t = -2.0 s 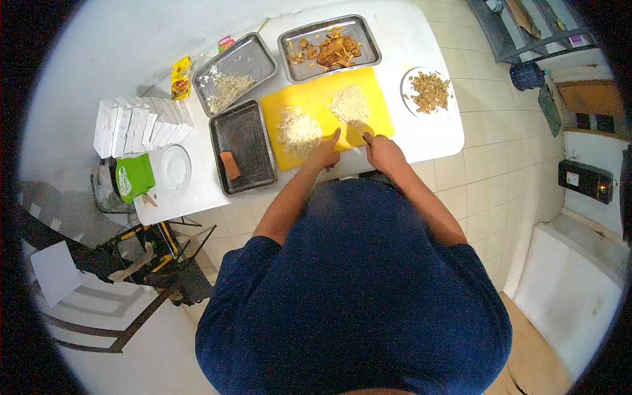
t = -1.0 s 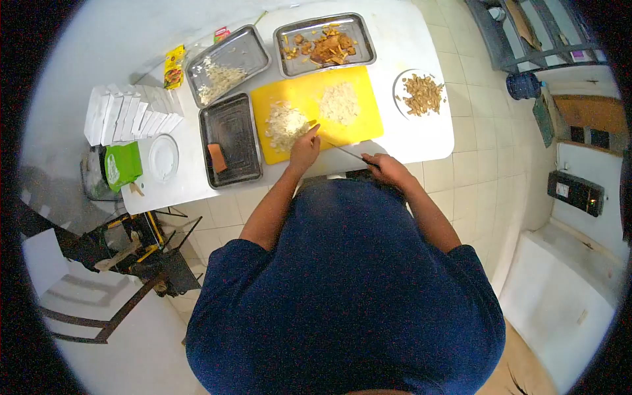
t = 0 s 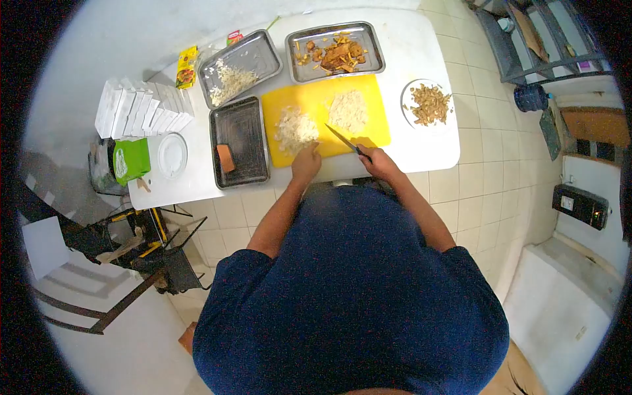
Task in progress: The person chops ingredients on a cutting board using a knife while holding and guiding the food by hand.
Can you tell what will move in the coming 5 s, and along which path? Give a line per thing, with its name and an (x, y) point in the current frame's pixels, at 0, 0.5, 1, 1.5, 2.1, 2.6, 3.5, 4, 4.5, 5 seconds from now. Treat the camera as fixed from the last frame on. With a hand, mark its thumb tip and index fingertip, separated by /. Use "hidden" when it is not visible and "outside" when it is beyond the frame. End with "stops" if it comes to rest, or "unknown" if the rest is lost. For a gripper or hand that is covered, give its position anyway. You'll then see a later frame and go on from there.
black-handled kitchen knife: (349, 143) (341, 145) (351, 132) (359, 127) (379, 117) (372, 104) (370, 123) (366, 124) (366, 119) (361, 115)
left hand: (317, 154)/(316, 146) (316, 155)/(315, 151) (320, 157)/(319, 155) (325, 157)/(325, 153) (339, 124)/(327, 101) (341, 126)/(323, 101) (354, 132)/(346, 106) (354, 134)/(347, 112) (355, 135)/(347, 112) (347, 131)/(341, 106)
right hand: (361, 158)/(357, 146) (353, 160)/(351, 150) (362, 147)/(360, 136) (370, 142)/(370, 132) (386, 131)/(387, 126) (382, 116)/(382, 111) (378, 137)/(378, 128) (372, 138)/(372, 137) (373, 132)/(375, 132) (369, 130)/(373, 132)

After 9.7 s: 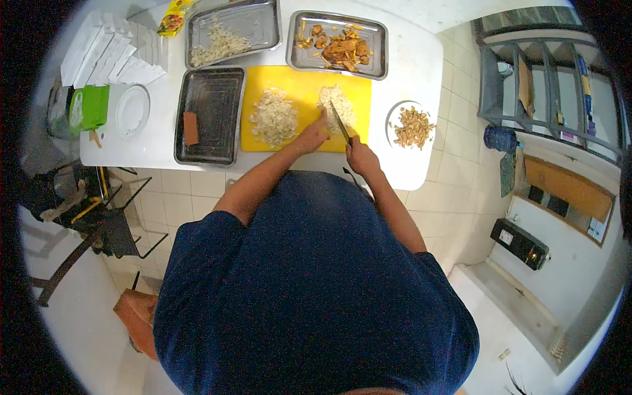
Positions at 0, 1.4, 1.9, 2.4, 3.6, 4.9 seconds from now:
black-handled kitchen knife: (343, 127) (343, 134) (346, 130) (341, 137) (341, 137) (333, 136)
left hand: (327, 137)/(323, 110) (317, 137)/(323, 112) (314, 138)/(320, 116) (312, 144)/(321, 120) (310, 142)/(319, 120) (310, 144)/(315, 125)

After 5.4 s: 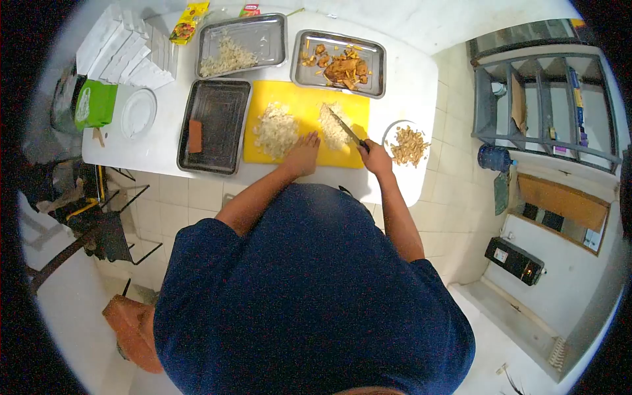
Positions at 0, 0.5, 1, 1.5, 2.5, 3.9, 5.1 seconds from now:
black-handled kitchen knife: (351, 132) (360, 118) (359, 111) (356, 129) (351, 147) (351, 147) (348, 140)
left hand: (312, 159)/(316, 139) (317, 134)/(315, 111) (319, 115)/(315, 91) (325, 134)/(326, 107) (325, 153)/(331, 131) (325, 158)/(327, 128) (319, 158)/(327, 128)
right hand: (359, 147)/(364, 147) (371, 127)/(378, 134) (368, 117)/(374, 122) (369, 137)/(375, 139) (358, 164)/(363, 165) (354, 164)/(359, 165) (350, 159)/(356, 160)

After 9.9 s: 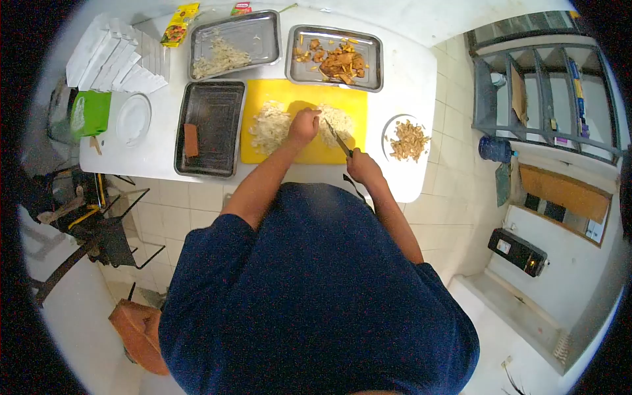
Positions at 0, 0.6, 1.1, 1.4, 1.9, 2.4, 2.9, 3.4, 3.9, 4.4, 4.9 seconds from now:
black-handled kitchen knife: (341, 141) (339, 146) (339, 148) (339, 147) (335, 146) (334, 148) (331, 150) (332, 148) (332, 150) (335, 149) (342, 149)
left hand: (316, 118)/(320, 112) (318, 114)/(320, 114) (319, 114)/(318, 114) (320, 122)/(318, 120) (316, 134)/(314, 134) (315, 134)/(313, 133) (315, 133)/(313, 133) (314, 133)/(313, 133) (315, 133)/(313, 134) (312, 135)/(312, 135) (317, 146)/(336, 132)
right hand: (349, 159)/(357, 159) (347, 164)/(354, 163) (347, 166)/(354, 165) (344, 164)/(351, 163) (343, 165)/(351, 164) (342, 165)/(349, 164) (339, 166)/(345, 165) (341, 166)/(348, 166) (339, 168)/(347, 167) (342, 166)/(350, 166) (348, 160)/(347, 167)

